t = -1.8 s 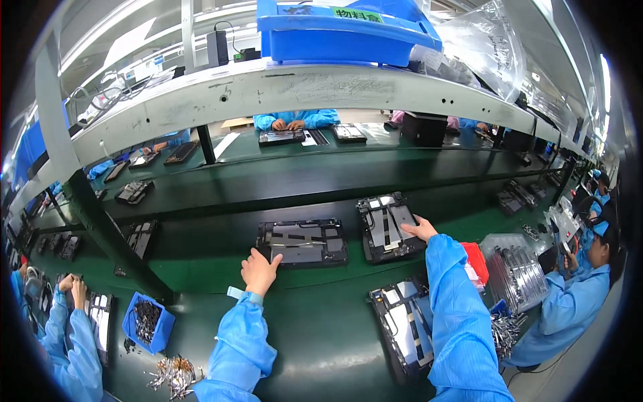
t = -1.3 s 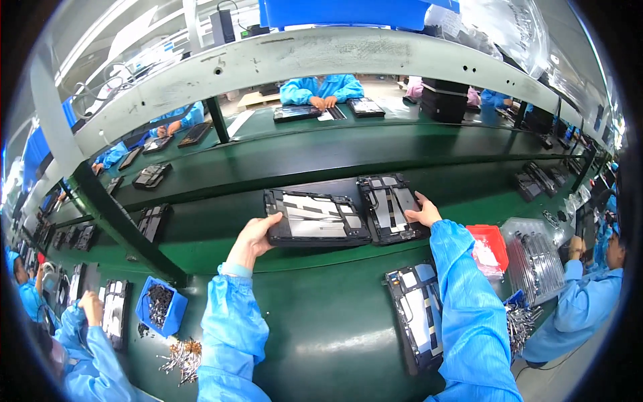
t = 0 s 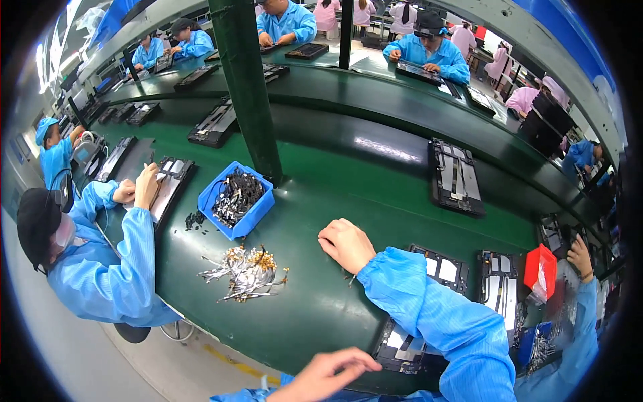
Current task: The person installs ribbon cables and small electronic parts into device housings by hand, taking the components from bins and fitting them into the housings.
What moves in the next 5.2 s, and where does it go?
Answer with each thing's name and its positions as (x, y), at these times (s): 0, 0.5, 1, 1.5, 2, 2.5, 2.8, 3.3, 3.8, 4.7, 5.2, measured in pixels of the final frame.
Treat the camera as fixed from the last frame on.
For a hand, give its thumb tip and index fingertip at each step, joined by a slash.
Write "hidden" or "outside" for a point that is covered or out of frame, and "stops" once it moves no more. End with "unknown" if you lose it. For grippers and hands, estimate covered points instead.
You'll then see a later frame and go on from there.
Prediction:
thin curved black ribbon cable: hidden (416, 277) (448, 330) (441, 327) (390, 329) (418, 328) (404, 320) (405, 313) (407, 313) (407, 306) (409, 303)
left hand: (366, 366)/(372, 366) (385, 307)/(399, 283) (431, 350)/(445, 333) (432, 352)/(437, 347) (383, 350)/(388, 349) (406, 349)/(412, 345) (399, 355)/(402, 343) (387, 336)/(388, 321) (378, 337)/(389, 325) (402, 347)/(404, 342) (409, 334)/(402, 334)
right hand: (322, 243)/(323, 238) (414, 248)/(403, 248) (448, 342)/(455, 323) (442, 348)/(451, 333) (547, 276)/(548, 274) (433, 333)/(423, 318) (407, 332)/(403, 320) (407, 324)/(407, 315) (409, 320)/(409, 314) (412, 308)/(415, 296) (413, 306)/(412, 297)

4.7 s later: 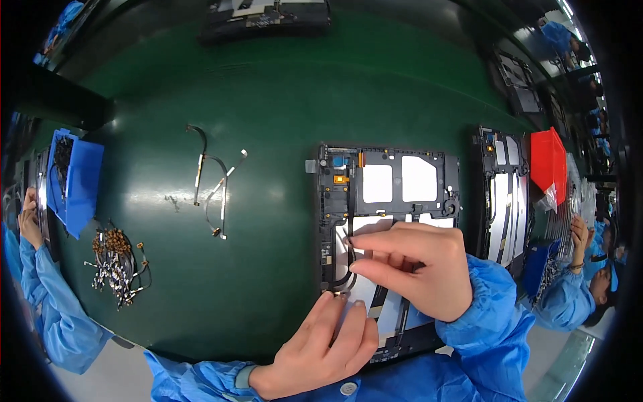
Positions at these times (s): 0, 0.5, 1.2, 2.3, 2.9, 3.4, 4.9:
black tablet housing with silver panels: (387, 246) (387, 246) (387, 246) (383, 260) (317, 3) outside outside
thin curved black ribbon cable: (202, 159) (202, 159) (202, 159) (202, 159) (210, 152) (259, 178) (468, 328)
left hand: (358, 326)/(359, 317) (365, 311)/(353, 308) (358, 309)/(346, 306) (230, 265)/(225, 251) (198, 140)/(193, 132) (222, 167)/(199, 141) (443, 348)/(463, 331)
right hand: (360, 266)/(363, 239) (363, 257)/(356, 243) (353, 247)/(351, 229) (398, 356)/(374, 320) (353, 100)/(343, 26) (329, 234)/(313, 171) (474, 335)/(491, 328)

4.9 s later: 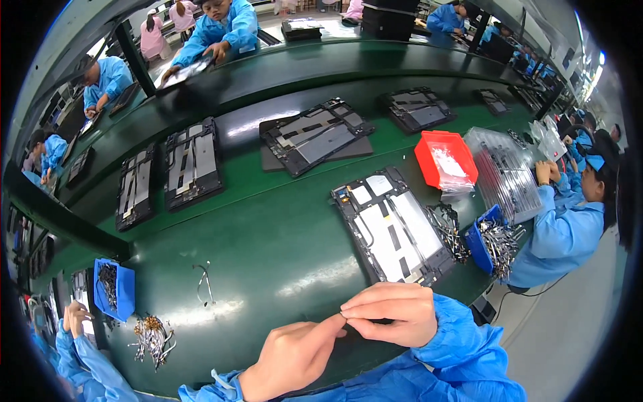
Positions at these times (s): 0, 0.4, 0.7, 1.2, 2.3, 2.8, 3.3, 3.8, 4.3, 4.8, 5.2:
black tablet housing with silver panels: (316, 136) (316, 136) (316, 136) (293, 147) (287, 259) (296, 287) stops
thin curved black ribbon cable: (342, 316) (269, 206) (235, 144) (255, 132) hidden (289, 332) (273, 316) (261, 303) (261, 303) (258, 301) (264, 296)
left hand: (334, 334)/(345, 320) (296, 289)/(308, 270) (238, 169)/(248, 164) (256, 143)/(264, 144) (285, 329)/(296, 332) (284, 367)/(291, 361) (254, 340)/(248, 326) (255, 328)/(256, 318) (252, 333)/(254, 321) (263, 335)/(263, 328) (282, 328)/(276, 327)
right hand: (352, 320)/(351, 309) (453, 171)/(459, 167) (433, 136)/(433, 132) (322, 135)/(336, 132) (333, 295)/(351, 247) (318, 348)/(285, 337) unknown

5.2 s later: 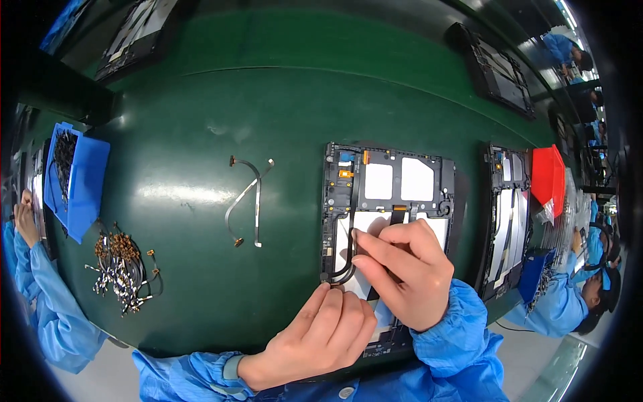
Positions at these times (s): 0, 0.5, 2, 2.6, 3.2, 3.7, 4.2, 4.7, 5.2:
black tablet housing with silver panels: (388, 246) (388, 246) (388, 263) (353, 139) outside stops
thin curved black ribbon cable: (258, 194) (258, 194) (258, 194) (238, 139) (251, 145) (268, 167) (410, 286) (450, 306) (481, 293)
left hand: (353, 309)/(342, 306) (346, 306)/(335, 301) (242, 243)/(244, 214) (224, 175)/(219, 170) (211, 187)/(217, 174) (230, 210)/(205, 149) (371, 345)/(387, 320) (404, 355)/(433, 326) (432, 338)/(469, 316)
right hand: (360, 260)/(362, 234) (361, 256)/(361, 240) (377, 356)/(395, 307) (365, 226)/(369, 154) (264, 125)/(259, 115) (263, 192)/(273, 187) (428, 315)/(458, 271) (455, 324)/(468, 314) (501, 285)/(501, 289)

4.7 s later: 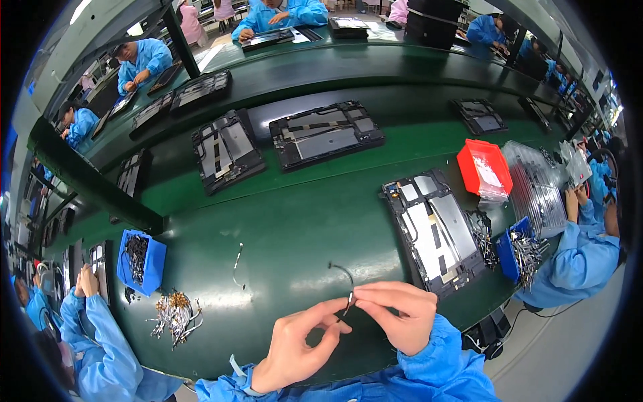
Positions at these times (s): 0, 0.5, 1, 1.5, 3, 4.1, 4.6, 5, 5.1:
black tablet housing with silver panels: (325, 134) (325, 134) (325, 134) (324, 192) (324, 269) stops
thin curved black ribbon cable: (351, 286) (375, 275) hidden hidden (306, 294) (308, 289) (309, 280) stops
left hand: (336, 327)/(345, 302) (349, 312)/(367, 290) (268, 161)/(273, 153) (366, 252)/(372, 243) (290, 327)/(293, 307) (319, 319)/(318, 319) (320, 307)/(315, 303) (315, 311)/(310, 307) (316, 313)/(311, 310)
right hand: (364, 299)/(361, 287) (406, 267)/(397, 268) (412, 144)/(416, 129) (347, 160)/(332, 133) (308, 292)/(303, 274) (305, 286)/(304, 278) (315, 279)/(306, 269) (312, 274)/(305, 263) (309, 269)/(303, 259)

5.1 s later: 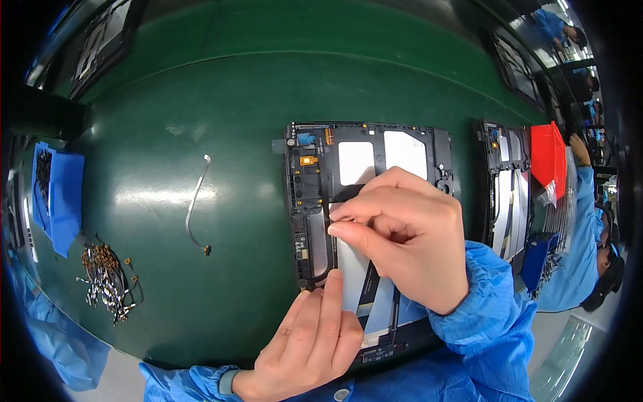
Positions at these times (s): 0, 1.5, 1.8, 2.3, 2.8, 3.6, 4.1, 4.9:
black tablet housing with silver panels: (370, 236) outside outside stops
thin curved silver and black ribbon cable: (193, 202) (193, 202) (193, 202) (193, 202) (216, 266) outside (536, 391) (511, 318)
left hand: (344, 317)/(337, 309) outside unknown
right hand: (342, 230)/(338, 212) (337, 46)/outside (219, 222)/(189, 209) (235, 81)/(211, 65) (260, 251)/(229, 256) outside/(272, 387) (529, 368)/(532, 368) (491, 359)/(521, 365)

